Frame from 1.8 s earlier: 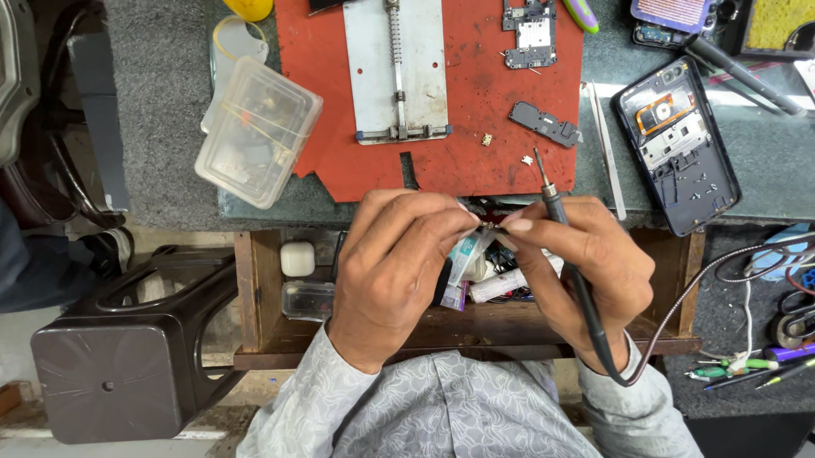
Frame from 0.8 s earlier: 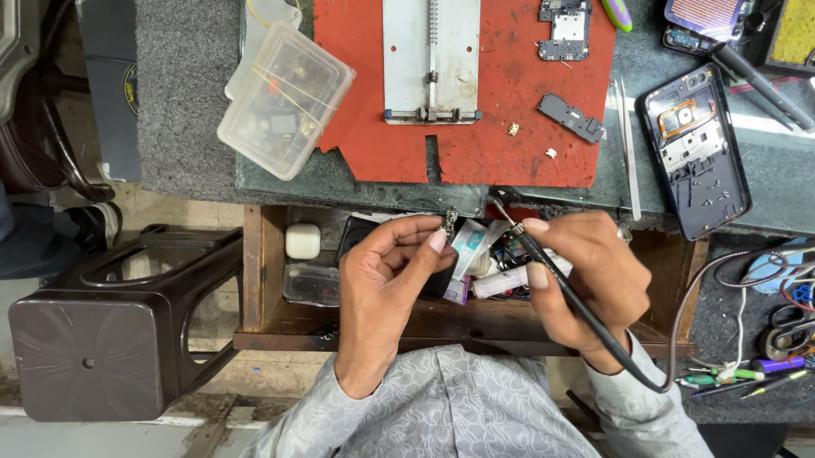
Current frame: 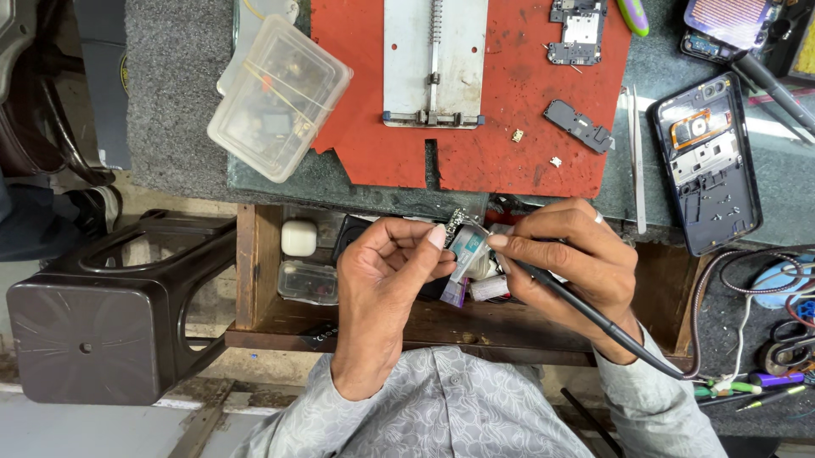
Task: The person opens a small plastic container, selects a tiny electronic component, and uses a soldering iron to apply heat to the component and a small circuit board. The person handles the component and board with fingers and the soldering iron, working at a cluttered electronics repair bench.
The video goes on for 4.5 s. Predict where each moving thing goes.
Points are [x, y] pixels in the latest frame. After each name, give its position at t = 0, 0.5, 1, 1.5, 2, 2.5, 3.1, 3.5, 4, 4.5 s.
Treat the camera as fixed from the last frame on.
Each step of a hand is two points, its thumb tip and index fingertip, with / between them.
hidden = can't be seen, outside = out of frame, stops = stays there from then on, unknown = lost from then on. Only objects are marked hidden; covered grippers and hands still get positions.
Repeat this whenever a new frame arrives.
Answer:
right hand: [506, 248]/[501, 237] [505, 251]/[499, 234] [499, 249]/[497, 234] [496, 247]/[496, 235] [503, 250]/[502, 231] [499, 250]/[494, 230] [499, 250]/[497, 230] [501, 251]/[499, 231] [501, 250]/[499, 231] [512, 254]/[521, 234]

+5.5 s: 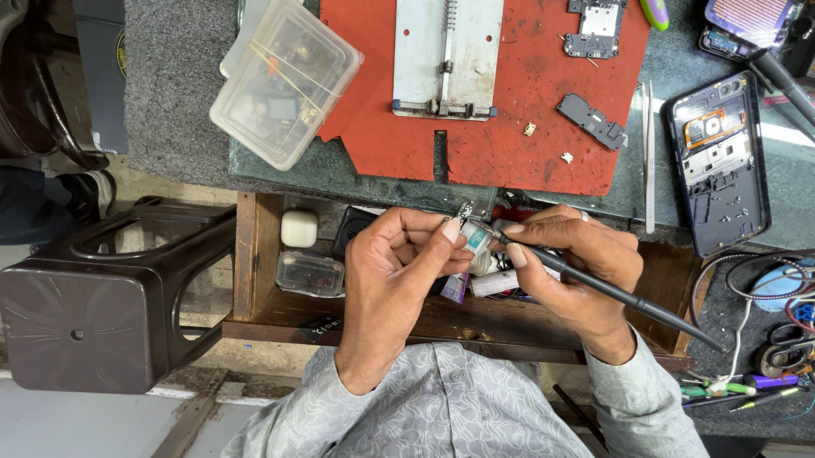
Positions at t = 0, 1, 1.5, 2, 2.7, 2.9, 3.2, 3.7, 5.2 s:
black soldering iron: [579, 275] [577, 278] [576, 277] [577, 278] [590, 275] [601, 262] [594, 260] [596, 262] [570, 277]
right hand: [512, 242]/[521, 229] [509, 246]/[518, 230] [509, 247]/[519, 233] [509, 246]/[519, 233] [522, 237]/[536, 227] [529, 229]/[540, 217] [517, 231]/[527, 215] [519, 230]/[529, 214] [504, 242]/[510, 228]

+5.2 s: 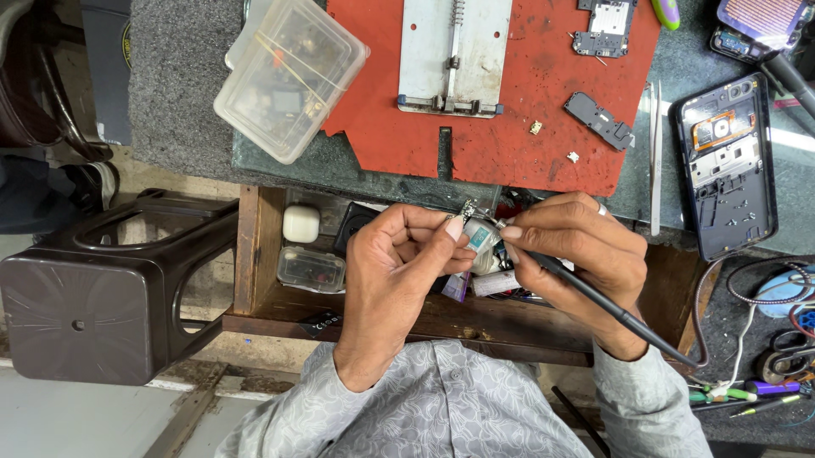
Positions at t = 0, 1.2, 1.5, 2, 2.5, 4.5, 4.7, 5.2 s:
small circuit board: [469, 210] [469, 211] [468, 210] [464, 211] [487, 198] [481, 154] stops
black soldering iron: [573, 280] [576, 284] [596, 284] [638, 305] outside hidden hidden hidden
small yellow solder wire spool: hidden hidden hidden hidden hidden hidden outside [495, 260]
black and orange screen protector packet: [760, 11] [760, 11] [760, 11] [760, 11] [760, 11] hidden outside outside
left hand: [454, 225]/[457, 229] [454, 225]/[457, 228] [453, 225]/[458, 230] [450, 225]/[451, 231] [466, 217]/[475, 190] [445, 183]/[454, 150] [472, 207]/[456, 120] [475, 215]/[528, 175]
right hand: [507, 244]/[514, 230] [515, 247]/[522, 236] [539, 253]/[554, 236] [590, 255]/[613, 245] outside unknown

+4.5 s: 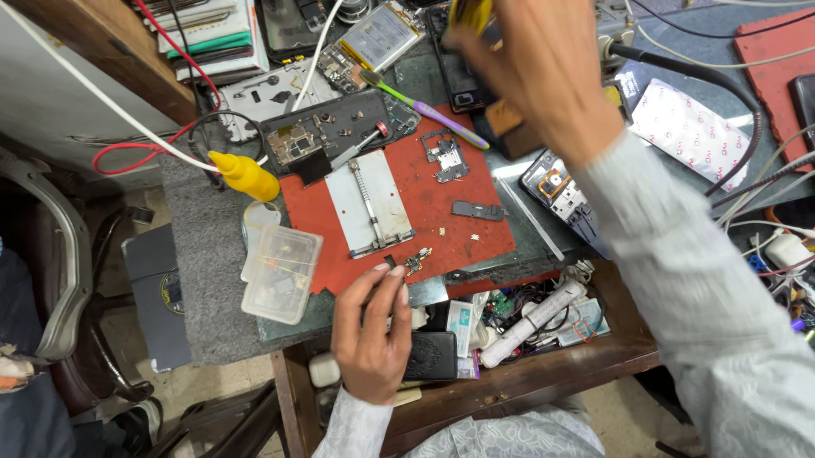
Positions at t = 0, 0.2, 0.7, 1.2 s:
small yellow solder wire spool: hidden [450, 152] [452, 322] [456, 354]
black and orange screen protector packet: hidden [487, 123] [487, 123] [511, 54]
left hand: [401, 288]/[395, 267] [420, 295]/[385, 251] [419, 300]/[449, 260] [440, 329]/[473, 316]

